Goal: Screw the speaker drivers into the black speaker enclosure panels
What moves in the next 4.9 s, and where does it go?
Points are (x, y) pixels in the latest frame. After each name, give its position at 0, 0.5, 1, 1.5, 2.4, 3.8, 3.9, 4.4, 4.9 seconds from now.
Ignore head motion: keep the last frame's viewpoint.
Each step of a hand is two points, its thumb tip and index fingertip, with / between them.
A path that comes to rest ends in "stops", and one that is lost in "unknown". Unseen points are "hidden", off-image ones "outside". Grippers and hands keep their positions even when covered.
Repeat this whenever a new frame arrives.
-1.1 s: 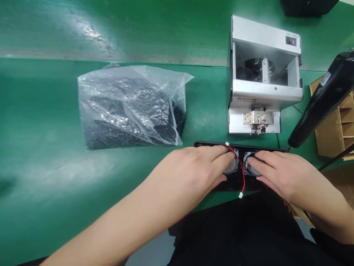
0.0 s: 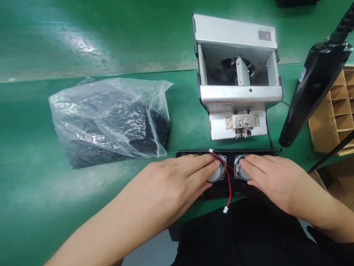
round silver speaker driver: (243, 168) (244, 168) (245, 168) (245, 169) (249, 174) (244, 168) stops
black electric screwdriver: (311, 92) (311, 92) (311, 92) (311, 92) (311, 92) (353, 145) outside outside (347, 144)
left hand: (210, 177)/(222, 166) (213, 177)/(222, 165) (213, 176)/(223, 166) (216, 177)/(223, 166) (210, 185)/(218, 160) (237, 178)/(241, 163) (237, 178)/(241, 163) (241, 177)/(242, 162) (242, 177)/(241, 163)
right hand: (251, 177)/(241, 164) (252, 178)/(240, 165) (250, 179)/(242, 165) (251, 178)/(243, 165) (296, 155)/(326, 127) outside/(330, 118) outside/(335, 114) outside/(341, 115) outside/(333, 111)

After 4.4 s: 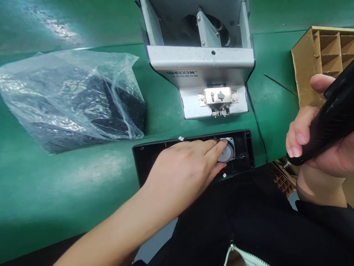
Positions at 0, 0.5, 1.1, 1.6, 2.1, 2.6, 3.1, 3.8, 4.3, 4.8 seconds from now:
black electric screwdriver: (330, 116) (321, 115) (319, 119) (319, 116) (322, 112) (330, 107) hidden hidden hidden (303, 115)
left hand: (222, 159)/(225, 144) (222, 159)/(223, 145) (219, 160)/(222, 145) (220, 159)/(222, 145) (222, 157)/(221, 144) (223, 157)/(224, 145) (223, 160)/(227, 145) (222, 160)/(227, 144) (221, 159)/(222, 154) (221, 155)/(227, 144)

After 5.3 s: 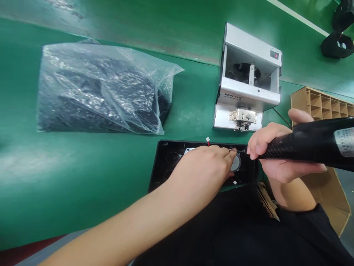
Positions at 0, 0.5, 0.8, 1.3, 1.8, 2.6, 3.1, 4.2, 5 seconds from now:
black electric screwdriver: (313, 143) (309, 152) (303, 150) hidden hidden hidden (340, 191) (306, 173) (293, 204)
left hand: (226, 168)/(233, 155) (227, 169)/(227, 162) (228, 169)/(227, 162) (229, 172)/(233, 156) (230, 173)/(233, 156) (230, 173)/(233, 156) (228, 171)/(233, 155) (226, 170)/(228, 162) (221, 165)/(230, 164)
right hand: (336, 176)/(283, 113) (311, 185)/(255, 133) (299, 188)/(257, 134) unknown

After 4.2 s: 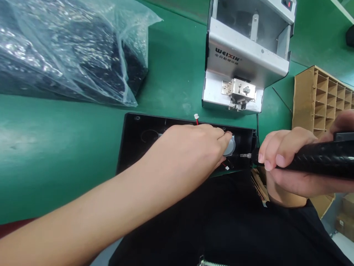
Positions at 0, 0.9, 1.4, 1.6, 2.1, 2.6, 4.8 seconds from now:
black electric screwdriver: (321, 158) (302, 197) (324, 260) (343, 231) hidden hidden hidden
left hand: (218, 155)/(221, 147) (212, 150)/(222, 149) (215, 152)/(226, 148) (221, 154)/(226, 145) (213, 174)/(219, 169) (215, 173)/(219, 169) (209, 177)/(214, 176)
right hand: outside (254, 195)/(272, 188) (263, 214)/(284, 227) outside/(326, 177) unknown

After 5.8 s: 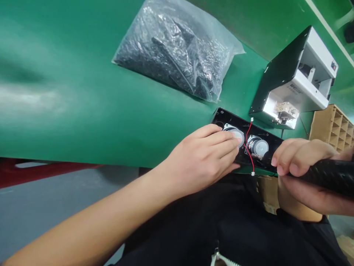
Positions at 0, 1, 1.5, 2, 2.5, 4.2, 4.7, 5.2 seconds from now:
black electric screwdriver: (326, 174) (310, 162) (311, 163) (318, 209) (353, 187) hidden outside outside
left hand: (244, 160)/(239, 153) (242, 159)/(237, 156) (241, 158)/(236, 156) (242, 158)/(236, 156) (240, 161)/(240, 154) (237, 141)/(237, 137) (232, 137)/(234, 138) (231, 139)/(234, 138)
right hand: (311, 186)/(290, 179) outside/(329, 135) outside/(336, 136) (266, 190)/(294, 199) outside/(341, 156) unknown

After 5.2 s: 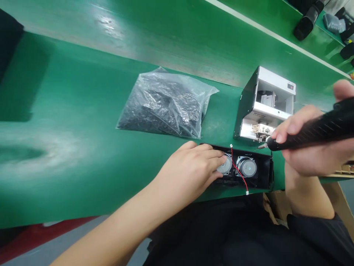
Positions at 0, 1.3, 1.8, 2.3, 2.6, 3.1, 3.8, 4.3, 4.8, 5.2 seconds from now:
black electric screwdriver: (321, 129) (287, 135) (286, 142) (334, 154) (343, 132) (340, 123) (334, 108) (341, 118) (341, 112) (346, 106)
right hand: outside/(341, 81) (313, 158)/(257, 122) (295, 173)/(251, 137) outside/(347, 108) unknown

